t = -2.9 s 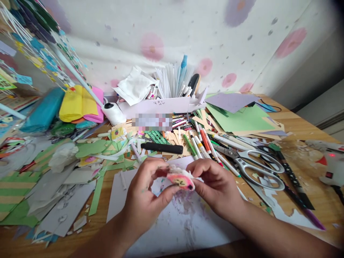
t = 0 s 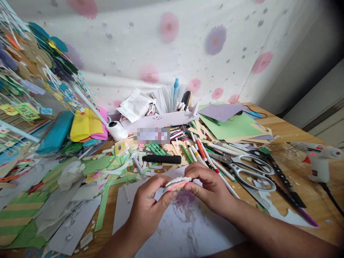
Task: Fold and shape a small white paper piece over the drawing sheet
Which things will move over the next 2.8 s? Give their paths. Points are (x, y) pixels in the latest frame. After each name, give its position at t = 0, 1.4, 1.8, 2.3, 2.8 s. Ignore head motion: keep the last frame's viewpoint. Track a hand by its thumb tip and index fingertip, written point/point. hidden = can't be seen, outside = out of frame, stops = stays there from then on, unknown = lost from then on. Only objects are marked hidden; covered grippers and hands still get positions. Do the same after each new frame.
left hand: (176, 190)/(175, 185) (166, 185)/(171, 183) (172, 184)/(168, 176) (173, 186)/(175, 195) (172, 186)/(177, 193)
right hand: (185, 187)/(185, 186) (184, 203)/(183, 187) (184, 200)/(182, 195) (187, 192)/(187, 194) (188, 191)/(187, 193)

